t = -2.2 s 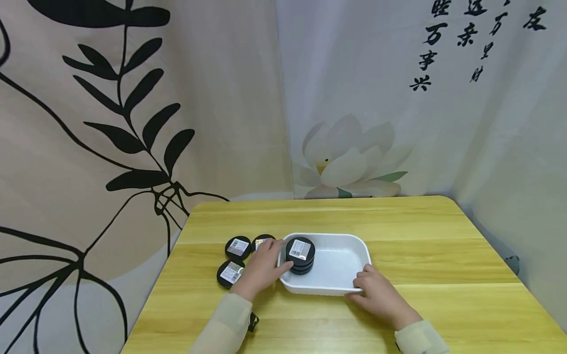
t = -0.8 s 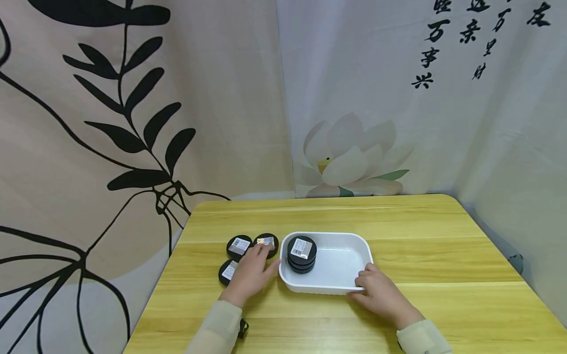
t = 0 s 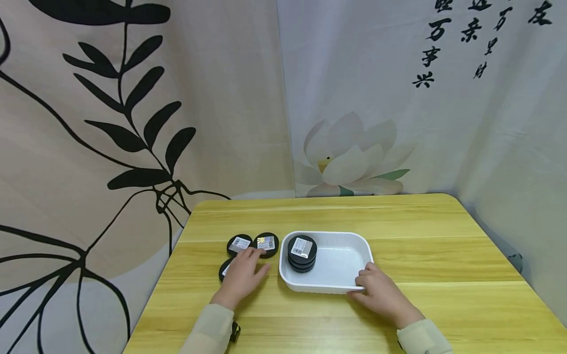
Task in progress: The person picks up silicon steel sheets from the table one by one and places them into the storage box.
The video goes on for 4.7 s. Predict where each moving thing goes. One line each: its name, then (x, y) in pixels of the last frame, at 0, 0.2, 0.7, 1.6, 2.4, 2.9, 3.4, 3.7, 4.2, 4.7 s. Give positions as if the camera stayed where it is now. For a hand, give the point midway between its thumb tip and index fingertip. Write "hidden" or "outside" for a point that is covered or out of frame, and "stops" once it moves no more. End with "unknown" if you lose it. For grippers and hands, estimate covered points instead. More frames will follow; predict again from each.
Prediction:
left hand: (263, 258) (261, 259) (257, 259) (246, 260) (234, 262) (234, 265) (232, 268) stops

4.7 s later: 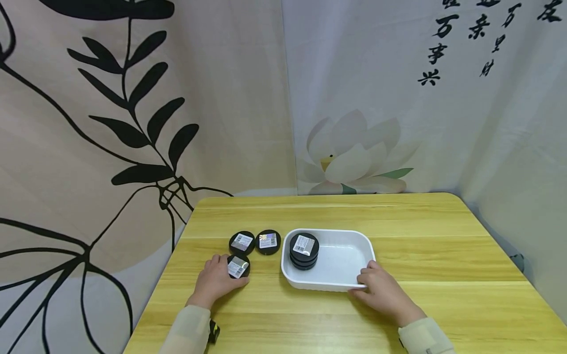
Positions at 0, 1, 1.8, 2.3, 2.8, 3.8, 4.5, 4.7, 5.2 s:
round black disc with white label: (237, 266) (239, 266) (245, 263) (253, 258) (261, 254) (273, 251) (281, 250) (283, 250) (291, 246)
left hand: (233, 267) (233, 266) (240, 261) (247, 256) (254, 252) (264, 250) (270, 249) (273, 248) (279, 244)

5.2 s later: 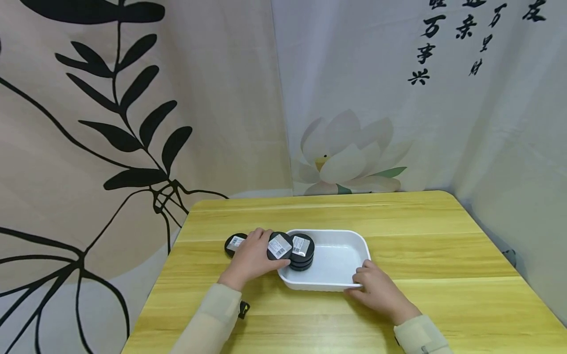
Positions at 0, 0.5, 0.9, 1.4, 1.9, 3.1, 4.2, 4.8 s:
round black disc with white label: (279, 247) (283, 245) (287, 244) (293, 244) (300, 242) (314, 239) (324, 239) (332, 237)
left hand: (274, 245) (278, 245) (283, 243) (289, 243) (295, 241) (311, 240) (321, 239) (329, 237)

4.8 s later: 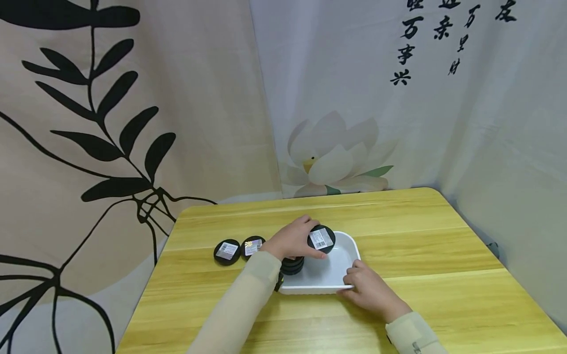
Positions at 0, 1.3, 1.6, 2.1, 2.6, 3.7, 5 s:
round black disc with white label: (322, 239) (326, 242) (329, 242) (331, 245) (333, 249) (335, 255) (335, 259)
left hand: (318, 239) (323, 244) (326, 244) (327, 247) (328, 249) (330, 255) (331, 261)

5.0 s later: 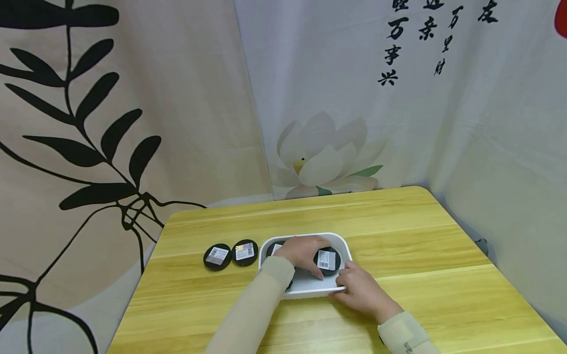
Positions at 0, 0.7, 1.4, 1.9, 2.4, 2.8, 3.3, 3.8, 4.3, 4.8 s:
left hand: (323, 262) (322, 263) (322, 263) (322, 259) (321, 257) (321, 254) (321, 251) (319, 251) (317, 251) (309, 250)

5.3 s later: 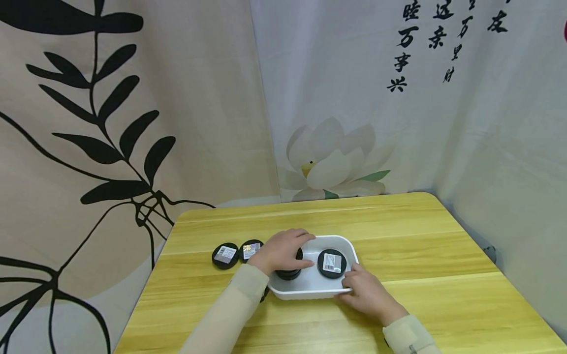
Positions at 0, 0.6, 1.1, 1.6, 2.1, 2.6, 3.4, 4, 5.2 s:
left hand: (309, 250) (302, 249) (296, 250) (289, 250) (283, 250) (279, 249) (268, 250) (264, 251) (256, 251)

